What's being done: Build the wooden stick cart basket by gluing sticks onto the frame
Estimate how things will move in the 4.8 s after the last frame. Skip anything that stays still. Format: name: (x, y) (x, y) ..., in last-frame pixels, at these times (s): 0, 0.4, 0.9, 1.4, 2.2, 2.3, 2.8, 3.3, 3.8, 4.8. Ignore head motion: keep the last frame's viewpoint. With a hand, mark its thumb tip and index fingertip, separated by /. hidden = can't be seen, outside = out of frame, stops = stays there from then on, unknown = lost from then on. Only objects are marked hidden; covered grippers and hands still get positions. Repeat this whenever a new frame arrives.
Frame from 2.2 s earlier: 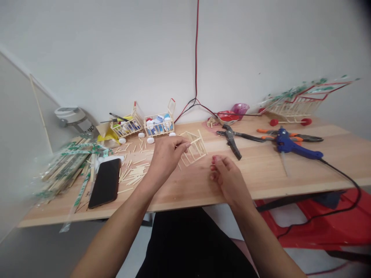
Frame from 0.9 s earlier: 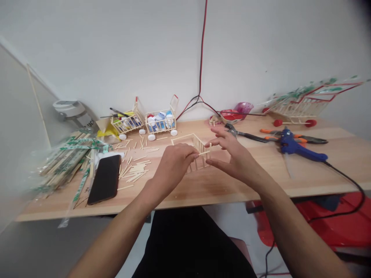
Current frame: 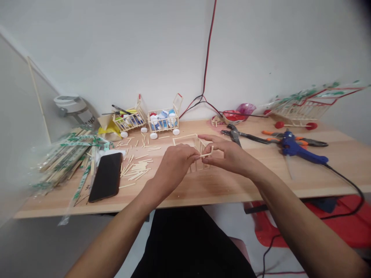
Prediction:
left hand: (199, 156)/(200, 160) (198, 155)/(200, 161) (198, 154)/(199, 160) (197, 154)/(200, 159) (194, 146)/(193, 154) (193, 145)/(193, 153) (194, 145)/(193, 153) (195, 145)/(195, 153) (199, 144)/(200, 145) (201, 152)/(200, 155)
right hand: (203, 160)/(206, 160) (202, 160)/(205, 160) (202, 159)/(206, 159) (202, 157)/(204, 157) (216, 159)/(211, 159) (212, 161)/(206, 161) (207, 157)/(203, 157) (206, 159)/(205, 160) (206, 158)/(205, 160) (204, 156)/(202, 161)

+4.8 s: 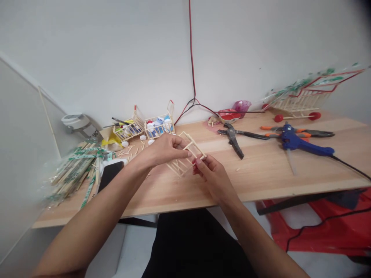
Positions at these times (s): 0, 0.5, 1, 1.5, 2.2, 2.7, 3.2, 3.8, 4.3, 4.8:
left hand: (191, 155)/(190, 158) (188, 152)/(187, 148) (187, 150)/(192, 145) (188, 150)/(189, 149) (185, 148)/(186, 152) (185, 147)/(186, 152) (186, 148)/(186, 152) (186, 147)/(186, 150) (182, 151)/(183, 152) (181, 151)/(183, 154)

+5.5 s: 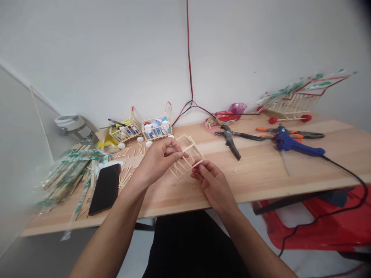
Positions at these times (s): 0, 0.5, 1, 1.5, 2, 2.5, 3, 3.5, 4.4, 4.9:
blue hot glue gun: (291, 143) (291, 143) (291, 143) (291, 143) (291, 143) (291, 143) (291, 143) (291, 143) (289, 142) (330, 133)
left hand: (186, 153)/(181, 152) (185, 152)/(183, 149) (188, 153)/(186, 150) (191, 156)/(192, 144) (195, 155)/(194, 141) stops
right hand: (200, 165)/(198, 165) (196, 167)/(194, 162) (199, 166)/(198, 163) (201, 164)/(200, 164) (202, 165)/(200, 164) (202, 164)/(200, 163) (201, 164)/(199, 166) (207, 168)/(204, 165) (290, 142)/(299, 137) (310, 141)/(313, 140)

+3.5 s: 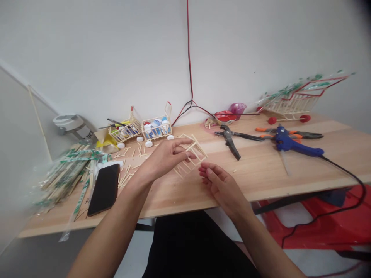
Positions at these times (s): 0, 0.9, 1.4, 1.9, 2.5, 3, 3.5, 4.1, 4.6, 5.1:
blue hot glue gun: (290, 143) (288, 142) (328, 133) (258, 176) (237, 175) stops
right hand: (207, 168)/(203, 166) (289, 142)/(298, 137) (309, 141)/(311, 140) (248, 185)/(241, 186) (231, 184)/(233, 194) (231, 184)/(240, 198) (232, 183)/(243, 200) (232, 182)/(243, 198) (230, 185)/(242, 201) (232, 184)/(241, 197)

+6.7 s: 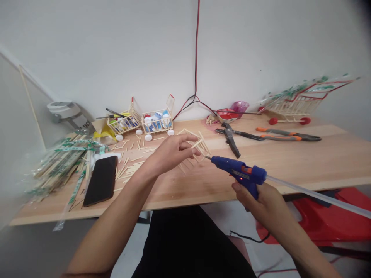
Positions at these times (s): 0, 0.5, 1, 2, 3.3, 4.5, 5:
wooden stick basket frame: (192, 151) (189, 154) (187, 158) (183, 164) (172, 139) (173, 132) (180, 129)
blue hot glue gun: hidden (264, 169) (264, 165) hidden (258, 140) stops
left hand: (198, 151)/(200, 140) (196, 157)/(197, 149) (193, 174)/(192, 176) (176, 180)/(179, 167) (162, 147)/(162, 147) (158, 132)/(160, 128) (156, 129)/(157, 120)

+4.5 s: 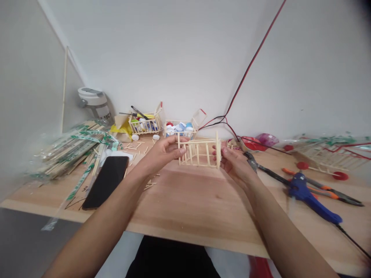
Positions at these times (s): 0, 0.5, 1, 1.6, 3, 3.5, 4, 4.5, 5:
wooden stick basket frame: (199, 151) (209, 150) (220, 144) (230, 141) hidden (218, 151) (215, 153) (209, 154) (212, 155)
left hand: (189, 151)/(189, 144) (185, 145)/(186, 134) (188, 150)/(186, 147) (199, 162)/(195, 157) (193, 153)/(185, 138) (193, 152)/(179, 131) (182, 140)/(187, 143) (189, 149)/(190, 146) (191, 151)/(192, 149)
right hand: (222, 148)/(217, 151) (232, 147)/(230, 152) (245, 143)/(241, 145) (261, 146)/(254, 147) unknown

